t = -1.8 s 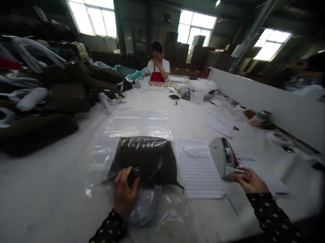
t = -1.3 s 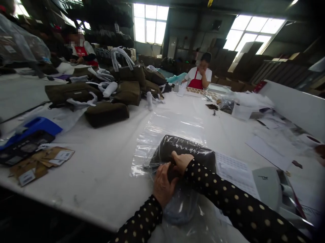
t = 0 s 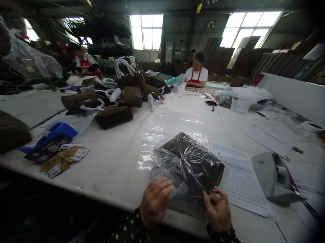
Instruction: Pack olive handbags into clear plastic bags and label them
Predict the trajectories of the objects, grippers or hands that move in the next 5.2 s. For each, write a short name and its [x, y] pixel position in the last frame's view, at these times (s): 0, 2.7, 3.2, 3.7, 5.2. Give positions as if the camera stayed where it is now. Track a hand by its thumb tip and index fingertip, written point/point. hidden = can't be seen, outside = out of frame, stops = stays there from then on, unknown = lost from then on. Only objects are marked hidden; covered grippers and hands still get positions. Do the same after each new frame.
olive handbag with white-wrapped handles: hidden hidden [134, 94] [171, 130] [185, 166]

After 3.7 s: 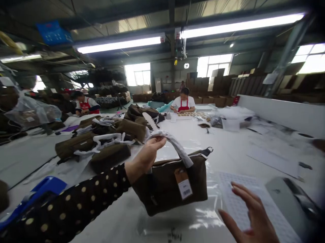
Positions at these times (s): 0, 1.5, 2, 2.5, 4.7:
olive handbag with white-wrapped handles: [174, 184] [200, 241] outside outside hidden
left hand: [166, 139]/[167, 136] outside/[237, 216] outside/[248, 221] unknown
right hand: [222, 209]/[231, 187] [207, 236]/[196, 226] outside outside unknown

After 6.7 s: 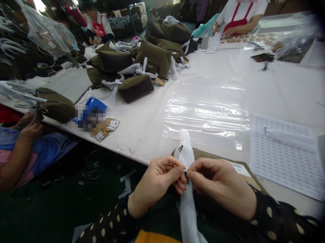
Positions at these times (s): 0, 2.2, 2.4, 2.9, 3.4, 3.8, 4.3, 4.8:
olive handbag with white-wrapped handles: [213, 189] [218, 191] [218, 191] [210, 159] [209, 135] [206, 124] stops
clear plastic bag: [206, 113] [206, 113] [206, 113] [206, 113] [206, 113] [205, 100] [207, 95] [208, 99]
left hand: [184, 168]/[184, 171] [155, 154]/[151, 141] [164, 147]/[167, 150] [183, 157]/[171, 140] [177, 126]/[182, 118] [188, 101]/[189, 96] [185, 115]/[186, 113] [181, 116]/[182, 118]
right hand: [188, 174]/[188, 182] [276, 163]/[273, 143] [279, 177]/[263, 178] [235, 165]/[249, 150] [246, 149]/[243, 139] [224, 110]/[224, 103] [224, 118]/[222, 120] [224, 123]/[224, 125]

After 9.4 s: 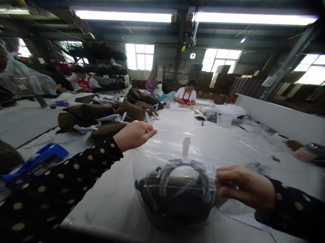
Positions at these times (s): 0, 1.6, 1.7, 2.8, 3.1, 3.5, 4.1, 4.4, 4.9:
olive handbag with white-wrapped handles: [177, 197] [183, 198] [184, 198] [177, 195] [179, 196] [173, 164] [178, 163] [177, 164] [175, 163]
clear plastic bag: [178, 177] [187, 176] [187, 175] [180, 170] [180, 178] [175, 147] [178, 178] [178, 185] [174, 182]
left hand: [158, 131]/[150, 138] [131, 139]/[140, 130] [134, 138]/[142, 129] [101, 150]/[113, 127] [119, 155]/[124, 154] [130, 108]/[135, 113] [145, 176]/[145, 184] [141, 188]/[144, 192] [197, 192]/[205, 195]

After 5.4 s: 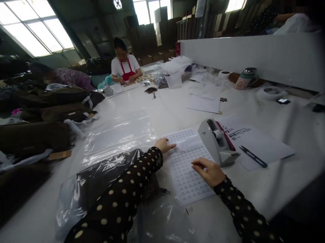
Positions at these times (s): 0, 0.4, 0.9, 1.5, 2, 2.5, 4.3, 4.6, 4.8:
olive handbag with white-wrapped handles: [114, 186] [114, 186] [114, 186] [114, 186] [109, 201] [101, 203] outside outside outside
clear plastic bag: [122, 199] [122, 199] [122, 199] [122, 199] [119, 216] [114, 214] outside [91, 220] outside
small white label sticker: hidden hidden [179, 149] [168, 160] [77, 182] [89, 175] hidden hidden hidden
left hand: [176, 146]/[170, 142] [180, 146]/[178, 147] [177, 148]/[180, 146] [120, 151]/[123, 145] [75, 215]/[75, 201] [62, 226]/[64, 213] unknown
right hand: [194, 166]/[192, 164] [182, 150]/[182, 148] [180, 150]/[181, 153] [168, 162]/[173, 164] [74, 185]/[85, 182] [89, 176]/[92, 176] [37, 217]/[79, 193] [116, 174]/[137, 172] [123, 192]/[139, 176]

